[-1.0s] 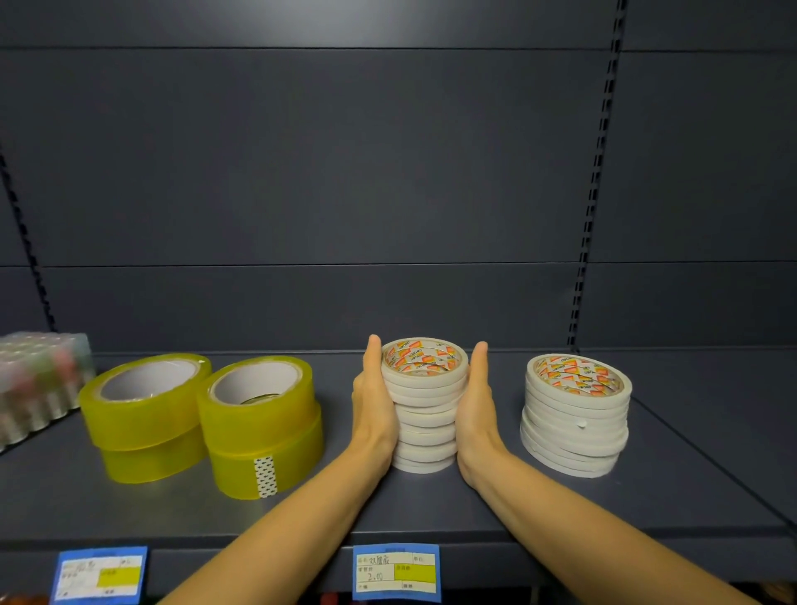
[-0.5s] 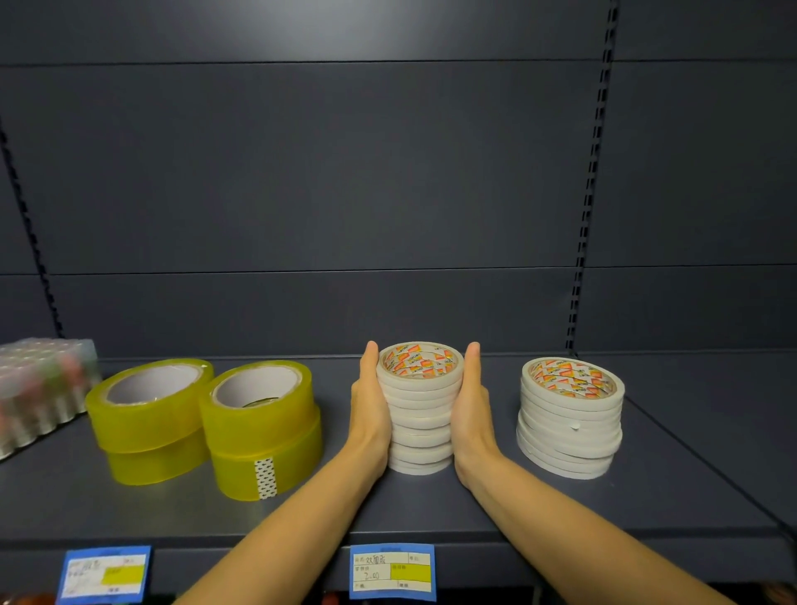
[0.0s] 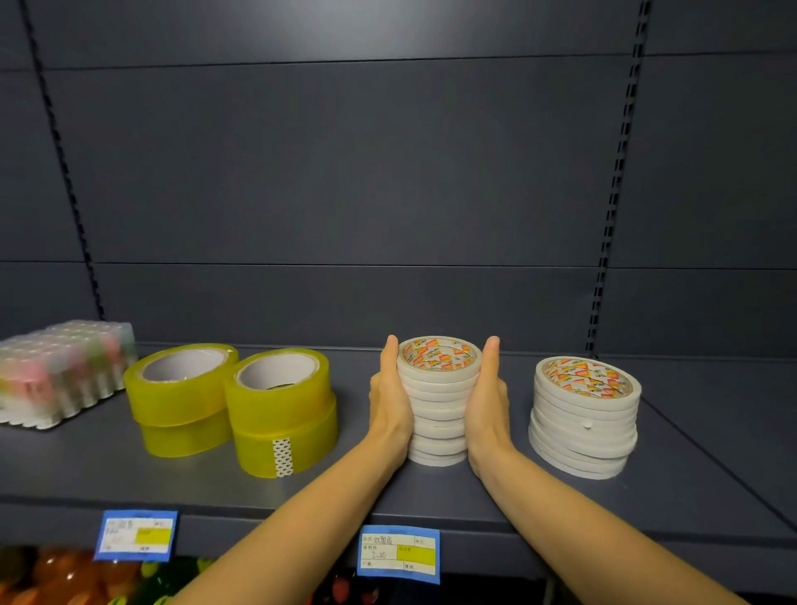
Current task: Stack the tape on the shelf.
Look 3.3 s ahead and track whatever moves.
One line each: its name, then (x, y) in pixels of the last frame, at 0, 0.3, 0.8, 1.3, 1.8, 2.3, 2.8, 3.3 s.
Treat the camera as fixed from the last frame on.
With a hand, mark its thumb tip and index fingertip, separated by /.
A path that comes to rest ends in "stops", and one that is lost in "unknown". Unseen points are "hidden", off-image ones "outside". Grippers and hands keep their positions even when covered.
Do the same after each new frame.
stack of two yellow tape rolls with patterned tab: (283, 412) (283, 412) (283, 412) (311, 398) (298, 396) stops
stack of two yellow tape rolls: (183, 399) (183, 399) (183, 399) (183, 399) (183, 399) (187, 398) (207, 398) (194, 398)
left hand: (393, 336)/(438, 357) (377, 337)/(426, 355) (259, 397)/(220, 359) (253, 349)/(288, 351) (254, 357)/(290, 359) (149, 331)/(180, 336) (161, 344)/(189, 355) (143, 338)/(183, 350)
right hand: (491, 337)/(442, 353) (490, 341)/(472, 323) (322, 342)/(320, 342) (350, 345)/(344, 352) (332, 340)/(348, 323) (203, 355)/(232, 331) (240, 346)/(241, 350) (214, 344)/(245, 334)

